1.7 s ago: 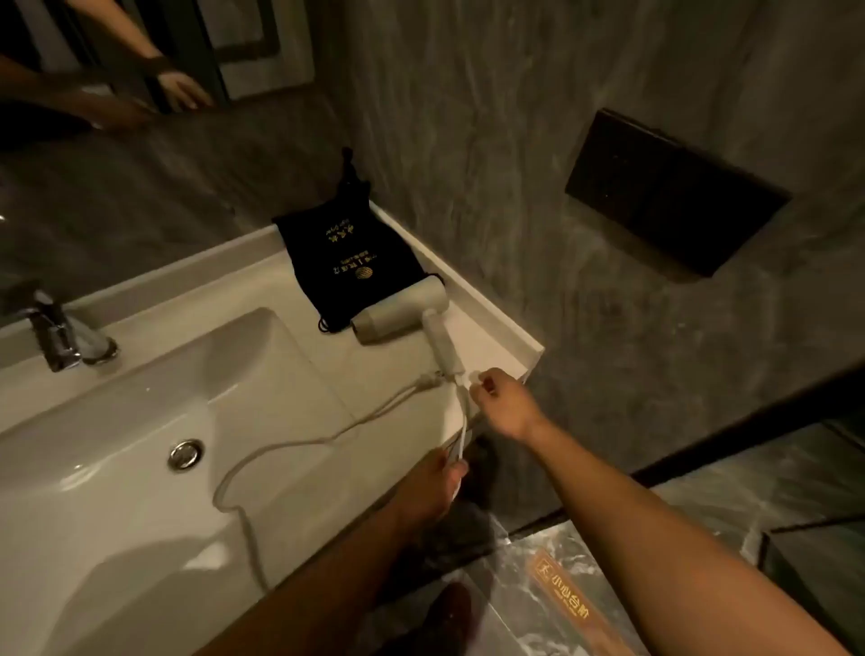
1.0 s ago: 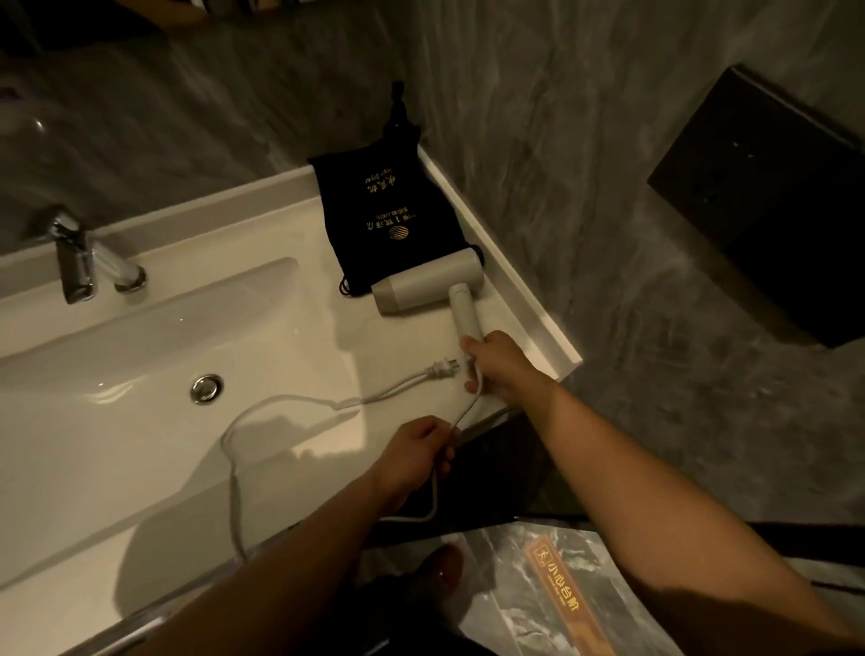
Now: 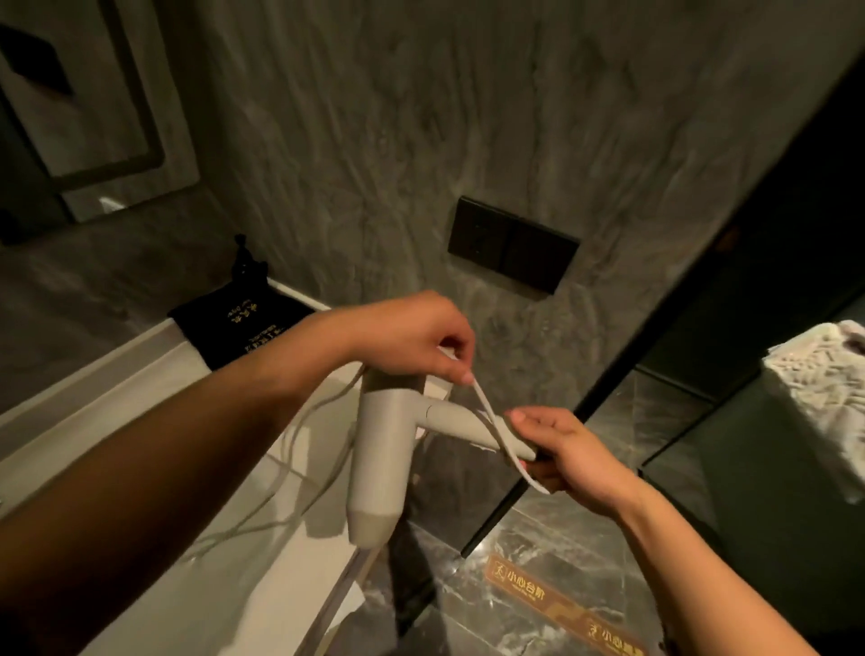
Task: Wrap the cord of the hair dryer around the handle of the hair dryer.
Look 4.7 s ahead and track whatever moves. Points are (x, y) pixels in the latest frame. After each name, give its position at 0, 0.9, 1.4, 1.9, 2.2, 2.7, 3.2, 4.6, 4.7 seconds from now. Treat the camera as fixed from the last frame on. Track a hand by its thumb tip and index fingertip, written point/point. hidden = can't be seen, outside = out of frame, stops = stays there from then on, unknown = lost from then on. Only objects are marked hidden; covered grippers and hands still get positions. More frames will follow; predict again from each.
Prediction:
white hair dryer with cord: (400, 433) (553, 375) (543, 432) (580, 403) (528, 483) (590, 354) (524, 453) (537, 420) (571, 346)
left hand: (472, 379)/(459, 375) (603, 428)/(577, 431) (592, 453)/(589, 470) (642, 473)/(616, 476) (630, 412)/(601, 392) (578, 481)/(587, 501) (587, 398)/(556, 390) (576, 440)/(587, 463) (573, 449)/(586, 478)
right hand: (505, 413)/(501, 443) (608, 459)/(593, 461) (753, 520)/(666, 485) (633, 476)/(629, 477) (666, 506)/(627, 500) (715, 443)/(675, 431) (610, 460)/(598, 467) (736, 487)/(651, 458) (733, 453)/(667, 428)

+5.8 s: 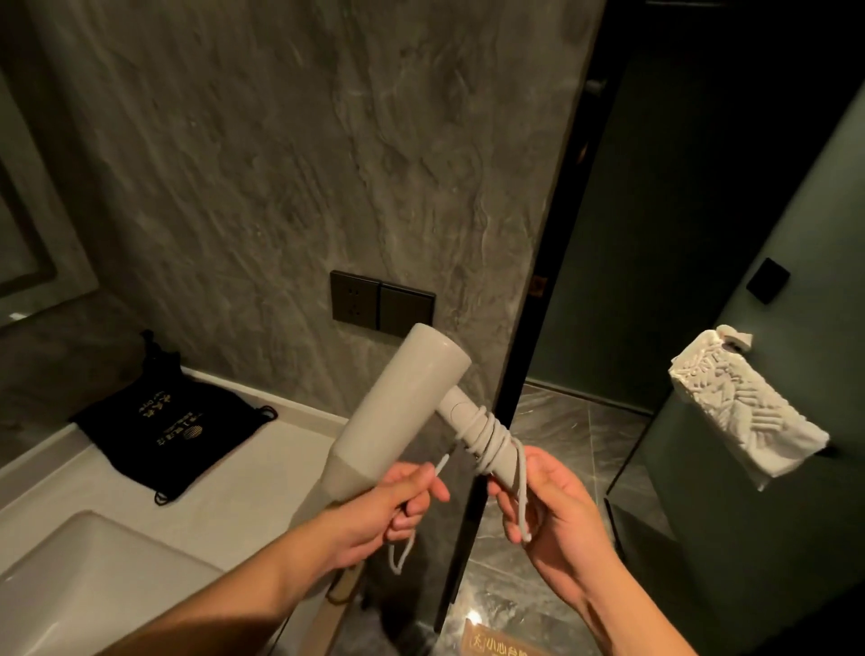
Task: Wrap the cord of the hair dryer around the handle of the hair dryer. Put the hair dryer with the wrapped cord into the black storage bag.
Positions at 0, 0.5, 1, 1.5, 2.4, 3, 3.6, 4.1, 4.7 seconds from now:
white hair dryer with cord: (416, 395) (425, 438) (369, 520) (474, 387) (430, 420) (432, 454) (420, 437) (383, 432) (327, 403)
left hand: (435, 473)/(446, 501) (419, 476)/(388, 486) (425, 434)/(413, 439) (425, 515)/(412, 548) (434, 460)/(437, 488) (446, 503)/(462, 512) (496, 488)/(490, 492) (446, 482)/(440, 485) (216, 466)/(213, 467)
right hand: (519, 459)/(492, 456) (497, 486)/(493, 480) (508, 514)/(479, 517) (558, 449)/(538, 449) (556, 476)/(517, 457) (483, 523)/(484, 509) (491, 521)/(479, 511) (442, 492)/(411, 507) (361, 446)/(336, 461)

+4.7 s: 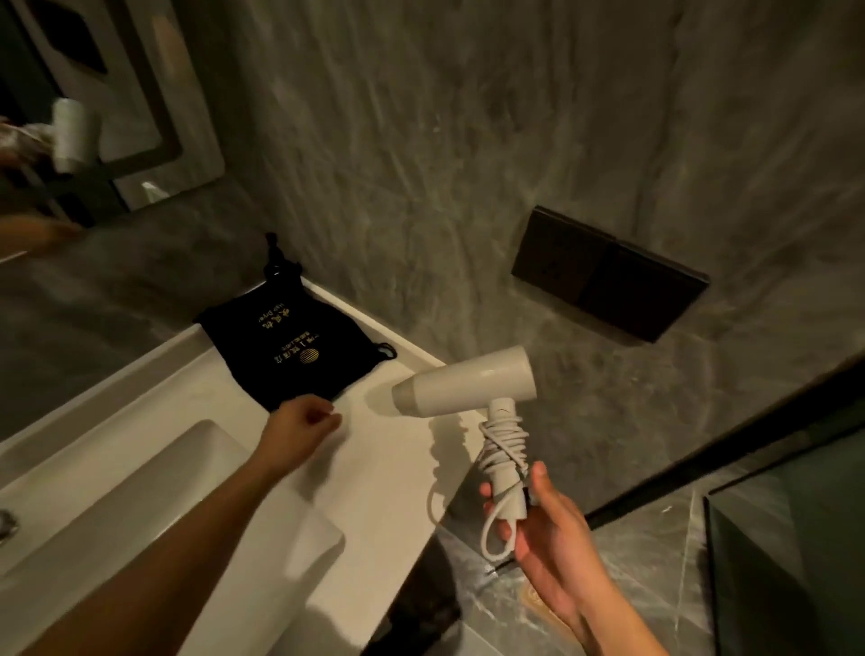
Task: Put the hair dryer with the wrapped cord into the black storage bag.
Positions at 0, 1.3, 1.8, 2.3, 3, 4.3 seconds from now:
white hair dryer with cord: (487, 390) (509, 511) (503, 550) (475, 542) (442, 539) (401, 523)
black drawstring storage bag: (292, 342) (371, 463) (391, 491) (375, 483) (393, 463) (387, 457)
left hand: (339, 421)/(335, 421) (421, 493)/(418, 495) (436, 529)/(432, 519) (460, 509)/(454, 501) (390, 538)/(385, 525) (356, 566)/(362, 559)
right hand: (531, 467)/(488, 468) (551, 587)/(508, 584) (535, 610)/(494, 615) (505, 585)/(468, 597) (457, 518)/(436, 522) (472, 501)/(473, 496)

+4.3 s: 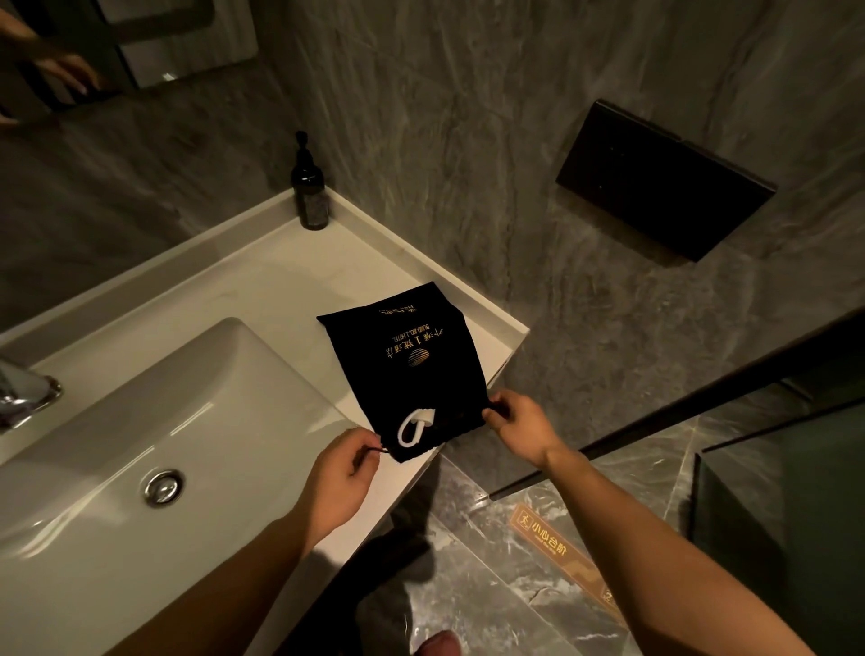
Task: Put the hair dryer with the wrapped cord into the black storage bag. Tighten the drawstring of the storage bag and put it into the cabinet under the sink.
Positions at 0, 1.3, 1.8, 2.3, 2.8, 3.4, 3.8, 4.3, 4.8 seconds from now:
black drawstring storage bag: (408, 363) (426, 332) (424, 364) (429, 360) (425, 397) (419, 443) (416, 449) (427, 463) (541, 535)
left hand: (373, 455)/(380, 449) (351, 260)/(353, 270) (318, 299)/(305, 337) (230, 257)/(233, 289) (392, 316)/(390, 333) (417, 379)/(404, 384) (404, 411)/(355, 382) (401, 426)/(406, 411) (520, 500)/(500, 473)
right hand: (486, 413)/(487, 409) (534, 280)/(524, 296) (564, 315)/(565, 338) (649, 319)/(644, 333) (506, 326)/(500, 341) (490, 378)/(478, 392) (461, 405)/(483, 422) (462, 441)/(452, 438) (564, 508)/(552, 494)

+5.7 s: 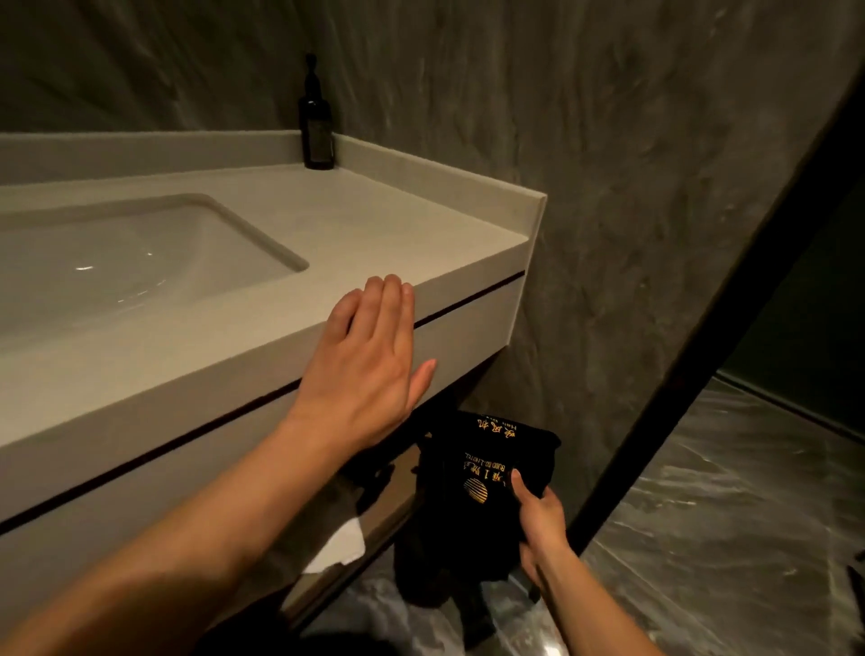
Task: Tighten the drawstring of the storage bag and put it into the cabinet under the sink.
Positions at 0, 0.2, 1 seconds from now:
black drawstring storage bag: (482, 490) (453, 482) (414, 444)
right hand: (508, 476)/(510, 471) (477, 467)/(482, 461) (435, 431)/(438, 437)

